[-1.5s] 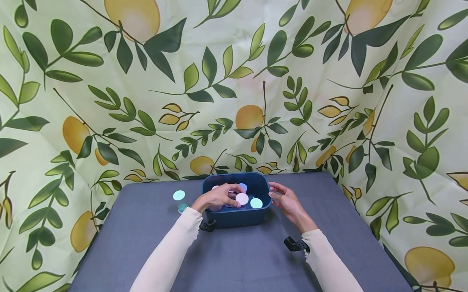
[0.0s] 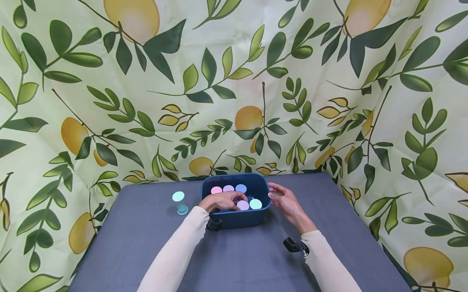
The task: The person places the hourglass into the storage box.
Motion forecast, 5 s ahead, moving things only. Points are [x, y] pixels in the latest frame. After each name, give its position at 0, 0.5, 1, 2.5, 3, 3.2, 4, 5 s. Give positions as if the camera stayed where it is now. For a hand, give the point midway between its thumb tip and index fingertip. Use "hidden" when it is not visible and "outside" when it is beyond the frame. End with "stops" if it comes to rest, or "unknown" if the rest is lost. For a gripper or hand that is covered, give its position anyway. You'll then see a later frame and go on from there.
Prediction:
left hand: [246, 209] [246, 203] [239, 197] [202, 193] [184, 190] [178, 189] [171, 192] [178, 196]

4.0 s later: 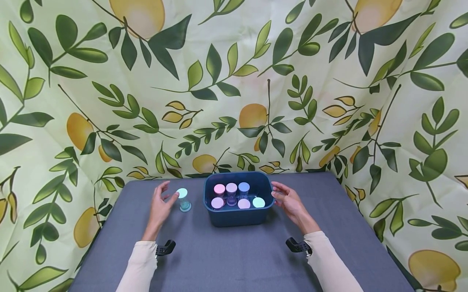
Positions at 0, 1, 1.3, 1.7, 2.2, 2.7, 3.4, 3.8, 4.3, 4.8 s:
mint green hourglass: [184, 200] [183, 200] [183, 200] [183, 202] [178, 199] [177, 190] [187, 184] [197, 183] [212, 185] [222, 189]
left hand: [174, 189] [181, 193] [183, 195] [182, 196] [177, 191] [177, 182] [186, 176] [198, 176] [213, 178] [224, 183]

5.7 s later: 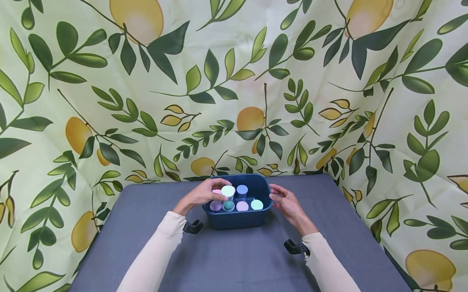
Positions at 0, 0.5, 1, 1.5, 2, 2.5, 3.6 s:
mint green hourglass: [228, 198] [228, 202] [229, 205] stops
left hand: [231, 194] [232, 199] [233, 205] [232, 208] [230, 209] [232, 209] [229, 199]

